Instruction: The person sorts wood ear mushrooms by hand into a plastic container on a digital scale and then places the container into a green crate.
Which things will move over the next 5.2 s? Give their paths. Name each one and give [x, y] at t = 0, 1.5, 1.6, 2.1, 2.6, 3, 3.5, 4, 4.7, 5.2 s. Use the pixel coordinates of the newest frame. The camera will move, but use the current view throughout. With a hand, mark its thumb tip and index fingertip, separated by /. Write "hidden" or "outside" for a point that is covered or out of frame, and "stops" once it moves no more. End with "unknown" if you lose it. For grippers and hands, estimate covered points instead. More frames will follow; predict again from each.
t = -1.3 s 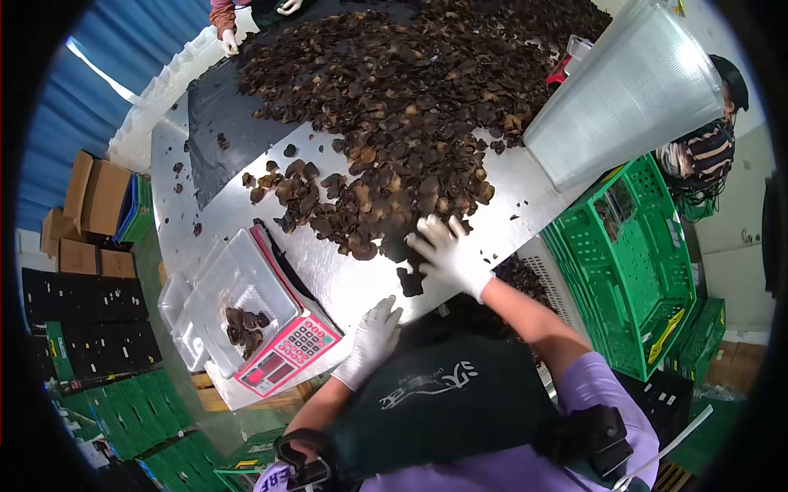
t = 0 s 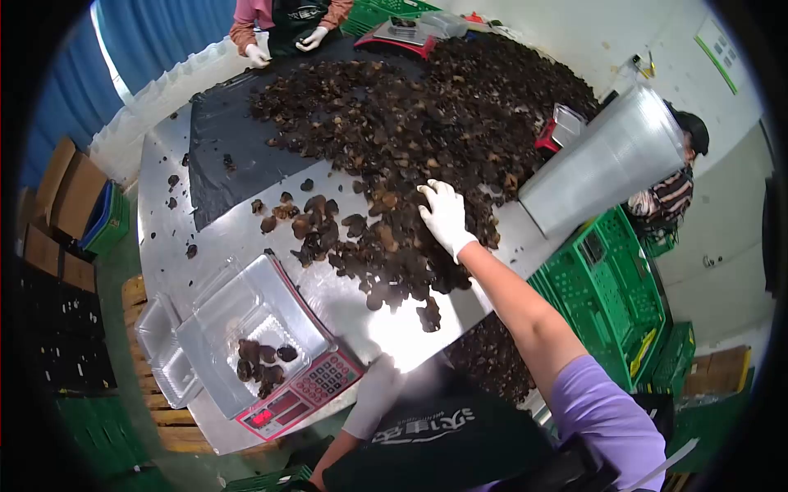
large brown wood ear mushroom: hidden hidden hidden hidden hidden hidden [439, 204] [513, 291] hidden hidden
left hand: [405, 376]/[395, 361] [415, 374]/[402, 359] [419, 373]/[405, 358] [426, 379]/[408, 362] [417, 378]/[404, 364] [414, 378]/[400, 359] [437, 362]/[431, 340] [705, 357]/[724, 328] [567, 357]/[570, 343] [395, 356]/[393, 349]
right hand: [421, 208]/[421, 189] [422, 192]/[418, 190] [435, 190]/[432, 189] [417, 209]/[427, 210] [418, 209]/[422, 212] [403, 207]/[416, 208] [446, 204]/[441, 196] [520, 277]/[514, 283] [495, 343]/[495, 342] [458, 334]/[455, 333]

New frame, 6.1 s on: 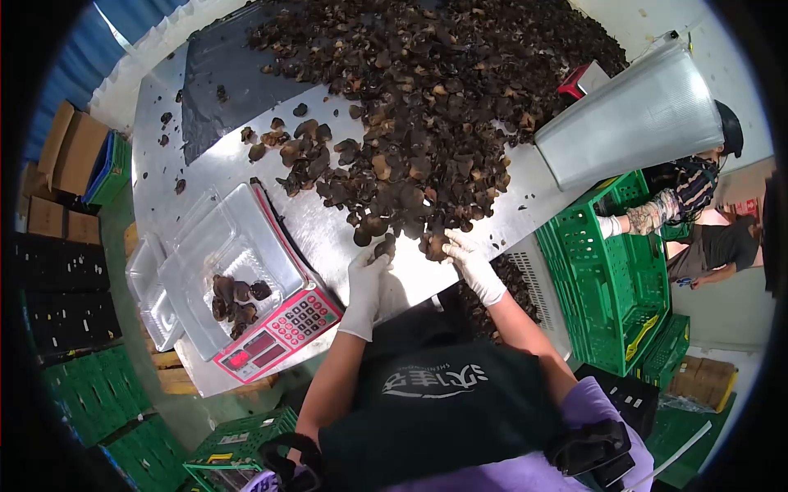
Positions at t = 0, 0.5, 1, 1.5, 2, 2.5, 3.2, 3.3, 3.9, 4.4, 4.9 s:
dark wood ear mushroom pieces: [384, 247] [384, 253] [403, 260] [372, 254] [362, 255] [355, 261] [202, 322] [208, 318] hidden hidden hidden
left hand: [384, 257]/[384, 240] [385, 253]/[388, 248] [407, 262]/[399, 244] [373, 261]/[364, 246] [364, 264]/[361, 249] [354, 275]/[355, 251] [202, 332]/[189, 313] [204, 329]/[198, 310] [242, 298]/[228, 293] [399, 310]/[391, 286] [217, 285]/[210, 287]
right hand: [445, 247]/[440, 233] [450, 240]/[444, 237] [430, 249]/[426, 251] [425, 251]/[435, 236] [436, 253]/[431, 246] [404, 262]/[401, 248] [232, 294]/[221, 273] [230, 286]/[214, 266] [269, 264]/[252, 257] [410, 224]/[401, 196] [407, 247]/[401, 228]

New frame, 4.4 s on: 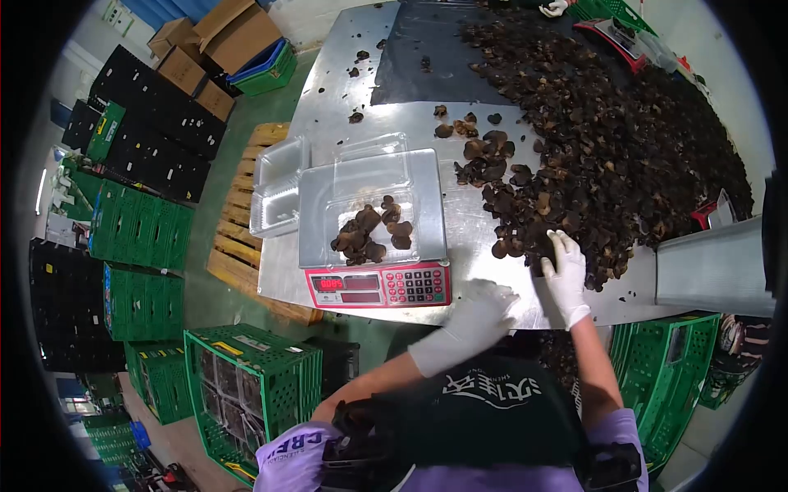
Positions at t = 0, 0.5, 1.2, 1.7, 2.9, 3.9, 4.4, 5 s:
handful of wood ear mushrooms: hidden hidden [527, 274] [527, 274] [527, 274] [527, 288] [524, 282] [382, 218]
left hand: [506, 322]/[511, 299] [377, 213]/[369, 211] [490, 274]/[492, 261] [507, 248]/[510, 241] [492, 236]/[492, 232] [499, 281]/[517, 261] [517, 286]/[521, 269] [370, 238]/[364, 199]
right hand: [548, 260]/[553, 234] [534, 277]/[539, 260] [514, 303]/[514, 291] [550, 248]/[552, 240] [568, 265]/[572, 263] [522, 303]/[536, 283] [515, 287]/[524, 269] [399, 232]/[390, 196]

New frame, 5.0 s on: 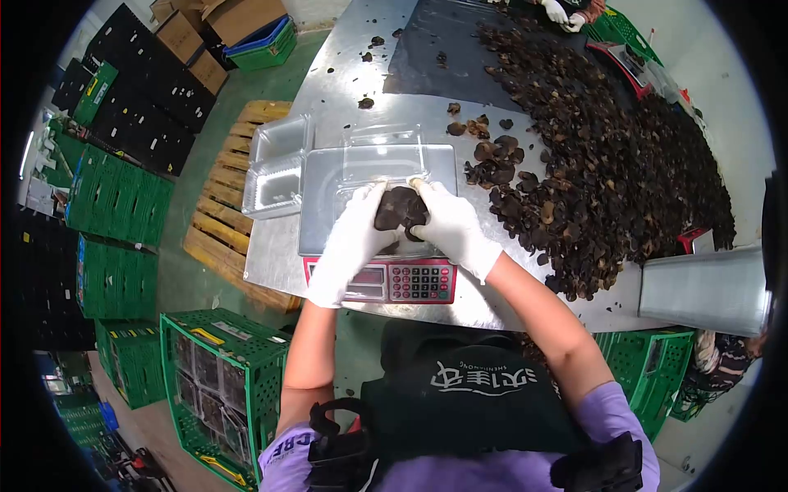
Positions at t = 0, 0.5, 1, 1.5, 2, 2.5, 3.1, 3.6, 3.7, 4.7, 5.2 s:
small clump of black wood ear mushrooms: hidden hidden hidden hidden hidden hidden [555, 284] [539, 291] stops
left hand: [389, 230]/[387, 189] [359, 236]/[350, 221] [351, 219]/[343, 202] [358, 241]/[347, 241] [412, 254]/[411, 249] [423, 264]/[417, 266] [548, 283]/[546, 275] [518, 295]/[519, 285] [520, 296]/[521, 284] [559, 250]/[574, 236] [559, 252]/[576, 237]
right hand: [418, 227]/[414, 189] [466, 246]/[464, 229] [497, 276]/[496, 264] [503, 291]/[504, 283] [582, 305]/[582, 299] [578, 318]/[579, 312] [567, 293]/[572, 293] [577, 281]/[584, 280] [585, 269]/[592, 265] [598, 280]/[599, 275] [578, 266]/[587, 263]

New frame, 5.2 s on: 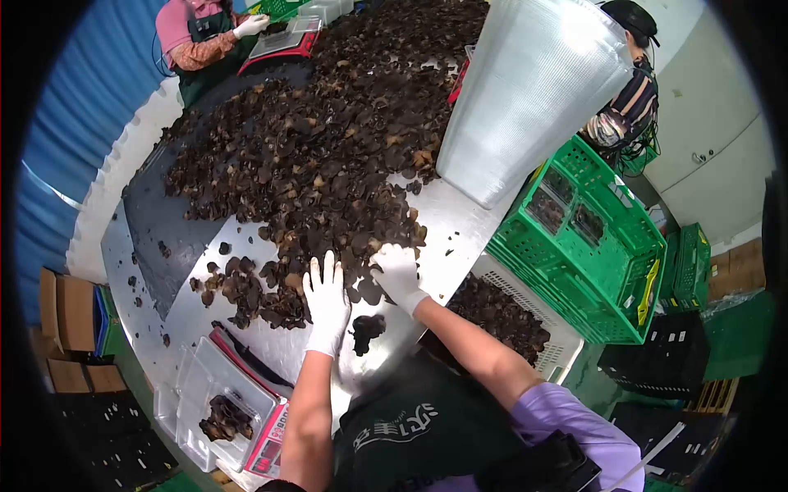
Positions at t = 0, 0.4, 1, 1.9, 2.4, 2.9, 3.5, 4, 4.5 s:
left hand: [341, 290]/[337, 264] [342, 297]/[340, 266] [365, 302]/[361, 290] [349, 290]/[348, 293] [402, 310]/[397, 298] [347, 319]/[344, 314] [366, 344]/[356, 340] [352, 352]/[346, 340] [386, 345]/[380, 330]
right hand: [371, 274]/[373, 263] [458, 328]/[458, 317] [389, 304]/[392, 288] [395, 283]/[395, 276] [470, 320]/[468, 307] [395, 289]/[398, 285] [372, 332]/[366, 315] [362, 294]/[364, 282] [420, 329]/[408, 313]

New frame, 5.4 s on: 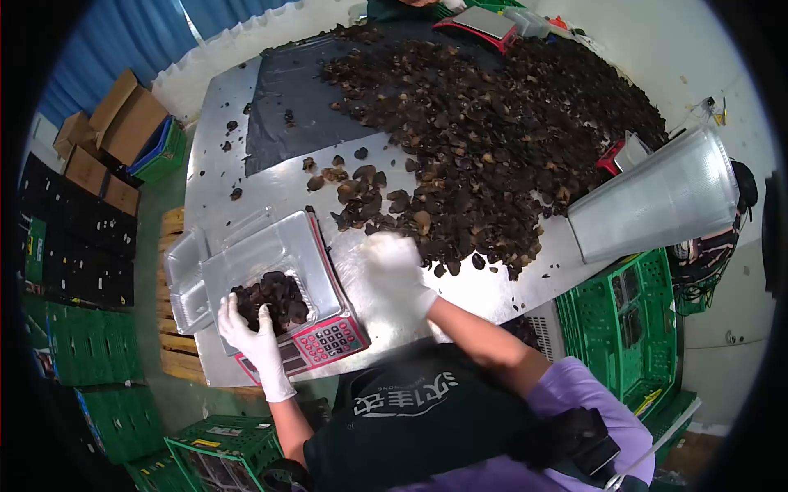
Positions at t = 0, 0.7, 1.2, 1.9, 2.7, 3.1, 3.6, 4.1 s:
broad brown wood ear mushroom: hidden hidden hidden [434, 223] [371, 292] [278, 314] [270, 287] [270, 287]
round dark brown wood ear mushroom: hidden hidden hidden hidden [450, 246] [389, 274] [306, 276] [326, 272]
left hand: [260, 311]/[231, 296] [428, 261]/[426, 244] [402, 292]/[408, 274] [431, 220]/[424, 221] [360, 272]/[368, 267] [282, 327]/[267, 297] [257, 329]/[237, 312] [235, 333]/[223, 321]
right hand: [370, 262]/[367, 250] [517, 333]/[514, 324] [457, 257]/[455, 248] [459, 230]/[458, 217] [460, 242]/[454, 248] [399, 272]/[394, 277] [304, 267]/[304, 256] [357, 264]/[362, 260]

